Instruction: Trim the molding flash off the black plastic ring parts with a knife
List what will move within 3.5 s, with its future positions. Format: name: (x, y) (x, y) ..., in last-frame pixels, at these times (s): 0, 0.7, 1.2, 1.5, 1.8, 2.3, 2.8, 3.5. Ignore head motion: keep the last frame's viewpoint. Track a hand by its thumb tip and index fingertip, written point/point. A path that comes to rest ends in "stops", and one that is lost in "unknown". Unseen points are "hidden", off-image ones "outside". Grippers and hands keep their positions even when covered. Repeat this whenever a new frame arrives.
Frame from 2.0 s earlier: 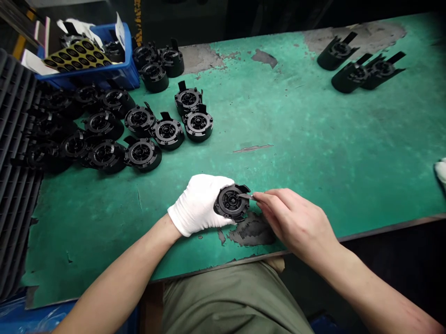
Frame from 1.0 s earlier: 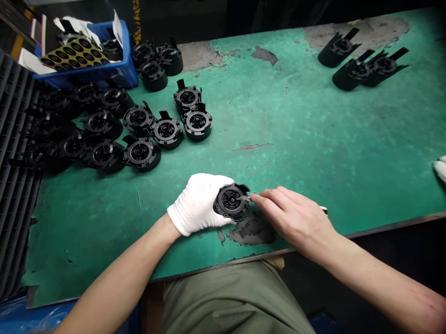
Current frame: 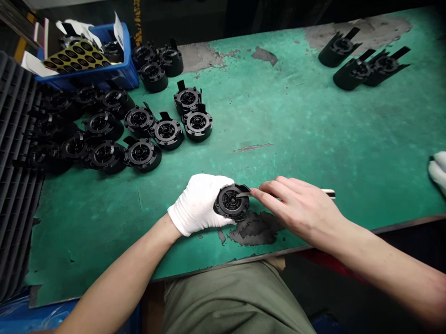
black plastic ring part: (233, 201) (232, 202) (232, 201) (237, 189) (248, 197) (229, 201) stops
slim metal trimming knife: (265, 193) (263, 195) (253, 190) (259, 207) (286, 186) (265, 195) (256, 199) (255, 193)
left hand: (243, 214)/(234, 196) (243, 216)/(234, 192) (244, 220)/(235, 187) (217, 191)/(214, 164) (247, 234)/(245, 186) (237, 227)/(226, 178) (238, 235)/(236, 177) (237, 228)/(237, 178)
right hand: (269, 194)/(255, 191) (267, 199)/(257, 193) (256, 194)/(249, 188) (260, 212)/(251, 204) (279, 191)/(276, 182) (264, 202)/(257, 196) (258, 204)/(249, 196) (255, 200)/(244, 193)

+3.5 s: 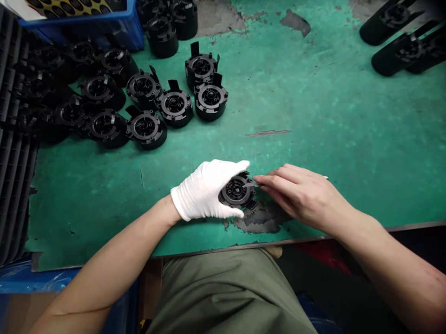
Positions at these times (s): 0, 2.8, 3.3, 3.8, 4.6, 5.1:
black plastic ring part: (237, 190) hidden hidden (234, 179) (218, 191) (230, 189)
slim metal trimming knife: (268, 182) hidden hidden (279, 151) (272, 188) (266, 196)

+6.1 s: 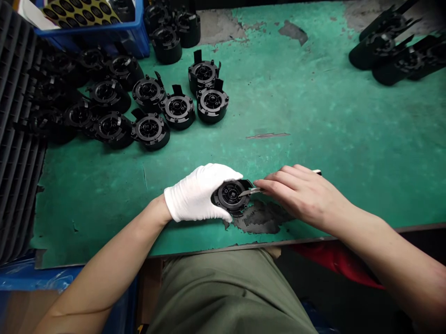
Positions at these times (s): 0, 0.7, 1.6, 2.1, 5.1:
black plastic ring part: (232, 196) (232, 196) (232, 197) (232, 197) (219, 191)
slim metal trimming knife: (265, 187) (268, 189) (266, 199) (266, 199) (261, 190)
left hand: (233, 224)/(245, 179) (235, 214)/(242, 184) (238, 216)/(243, 184) (239, 216)/(242, 190) (228, 194)/(232, 165)
right hand: (272, 189)/(255, 185) (276, 191)/(261, 191) (272, 203)/(263, 196) (267, 202)/(262, 195) (271, 201)/(268, 191)

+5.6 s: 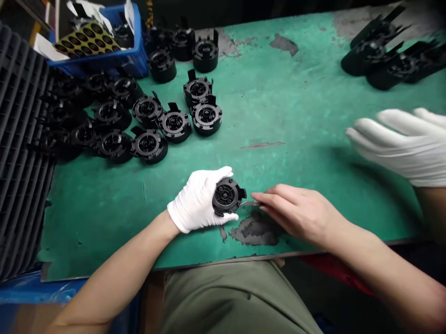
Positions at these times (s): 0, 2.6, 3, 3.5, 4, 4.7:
slim metal trimming knife: (263, 204) (288, 202) (263, 198) (263, 208) (263, 208) (256, 211)
left hand: (237, 223)/(229, 171) (209, 204)/(221, 156) (234, 218)/(231, 175) (239, 216)/(235, 171) (244, 222)/(234, 174) (243, 234)/(229, 186)
right hand: (264, 207)/(253, 198) (285, 205)/(281, 192) (266, 204)/(257, 191) (264, 215)/(255, 205) (263, 217)/(253, 204) (256, 218)/(247, 205)

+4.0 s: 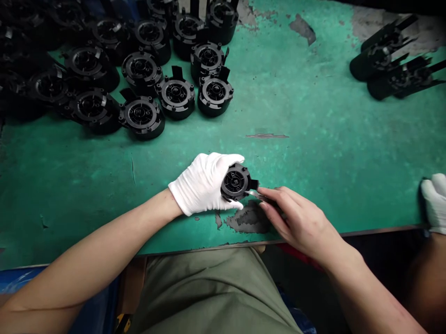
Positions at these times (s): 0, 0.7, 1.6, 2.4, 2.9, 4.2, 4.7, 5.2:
black plastic ring part: (236, 182) (234, 186) (234, 186) (234, 187) (235, 187) (234, 188) (234, 187) (237, 203)
slim metal trimming knife: (266, 198) (259, 200) (261, 192) (263, 189) (264, 187) (263, 193) (259, 201) (267, 208)
left hand: (245, 210)/(241, 160) (244, 221)/(234, 172) (234, 199)/(241, 168) (235, 197)/(243, 172) (234, 197)/(243, 171) (235, 198)/(242, 171) (240, 203)/(242, 172) (235, 234)/(250, 177)
right hand: (264, 207)/(257, 193) (258, 207)/(251, 194) (264, 199)/(257, 187) (268, 191)/(256, 185) (267, 189)/(256, 185) (278, 200)/(260, 191) (265, 208)/(257, 197) (269, 213)/(259, 199)

